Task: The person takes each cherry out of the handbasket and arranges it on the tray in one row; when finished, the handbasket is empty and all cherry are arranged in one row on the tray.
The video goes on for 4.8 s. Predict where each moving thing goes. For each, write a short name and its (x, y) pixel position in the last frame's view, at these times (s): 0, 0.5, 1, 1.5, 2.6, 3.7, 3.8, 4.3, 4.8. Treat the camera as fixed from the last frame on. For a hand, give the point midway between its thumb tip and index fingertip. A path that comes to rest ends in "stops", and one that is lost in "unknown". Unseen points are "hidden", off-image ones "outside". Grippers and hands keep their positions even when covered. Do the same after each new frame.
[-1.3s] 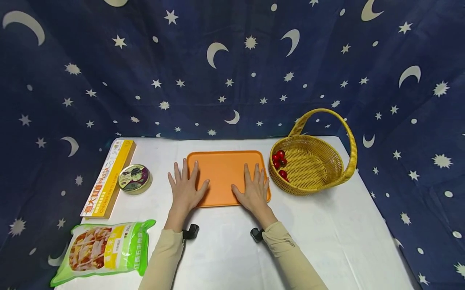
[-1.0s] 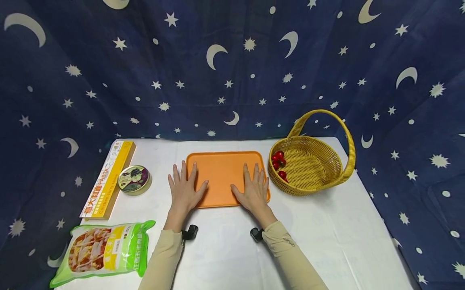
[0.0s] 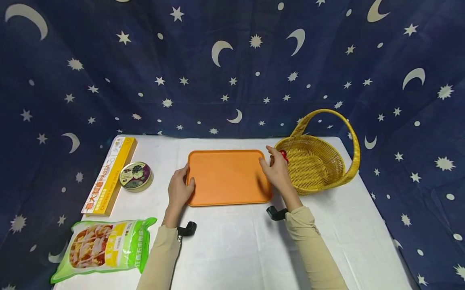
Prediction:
red cherry: (284, 173) (284, 173) (283, 172) (285, 170) (241, 148) (204, 155) stops
right hand: (265, 152) (289, 155) (286, 174) (286, 171) (242, 149) (205, 156) (205, 155) (212, 153) (258, 138)

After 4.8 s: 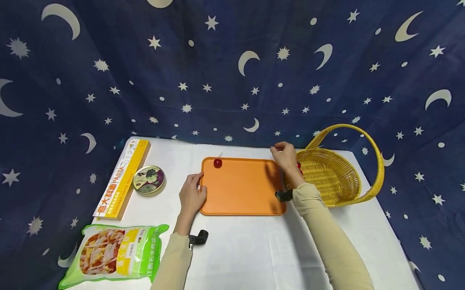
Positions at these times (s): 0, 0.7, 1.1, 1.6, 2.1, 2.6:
red cherry: hidden hidden (297, 167) (302, 164) (296, 155) (257, 158)
right hand: (275, 147) (299, 166) (300, 165) (305, 162) (297, 155) (257, 157)

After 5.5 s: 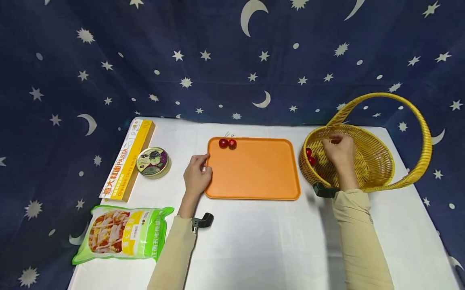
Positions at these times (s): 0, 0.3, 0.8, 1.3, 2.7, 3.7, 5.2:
red cherry: (335, 152) (334, 152) (325, 149) (325, 149) (245, 141) (241, 143) (241, 145)
right hand: (328, 138) (337, 150) (329, 149) (325, 148) (245, 141) (243, 143) (292, 129)

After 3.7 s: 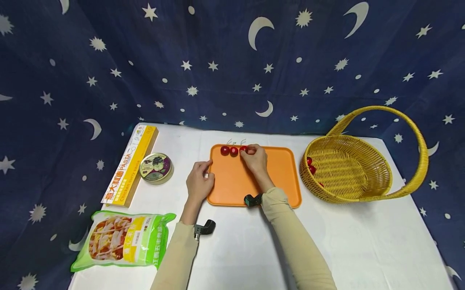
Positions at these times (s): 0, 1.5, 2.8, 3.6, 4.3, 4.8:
red cherry: (312, 169) hidden (314, 171) (315, 167) (304, 145) (272, 148)
right hand: (245, 150) (294, 137) (316, 170) (318, 165) (304, 145) (273, 148)

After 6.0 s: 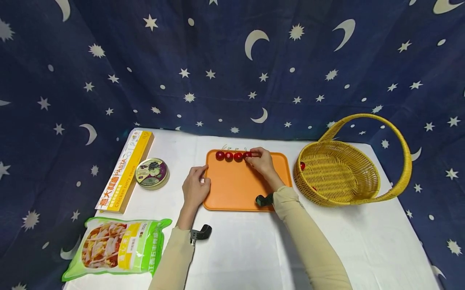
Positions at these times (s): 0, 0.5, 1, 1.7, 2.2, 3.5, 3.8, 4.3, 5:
red cherry: (302, 166) (302, 166) (303, 166) (304, 166) (305, 166) (300, 146) (281, 149) (261, 155) (255, 157)
right hand: (249, 155) (260, 152) (302, 144) (305, 166) (308, 162) (302, 143) (284, 148) (264, 154) (257, 156)

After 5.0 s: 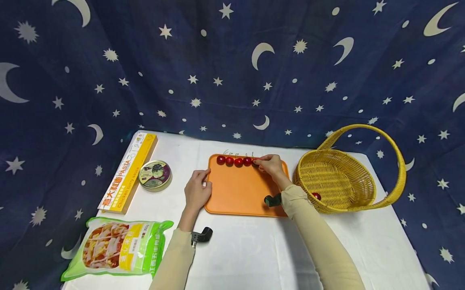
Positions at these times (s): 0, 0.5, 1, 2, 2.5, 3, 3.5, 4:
red cherry: (316, 196) (316, 196) (316, 196) (315, 190) (315, 170) (285, 154) (265, 162) hidden
right hand: (258, 161) (279, 154) (313, 172) (318, 190) (318, 167) (287, 153) (269, 163) unknown

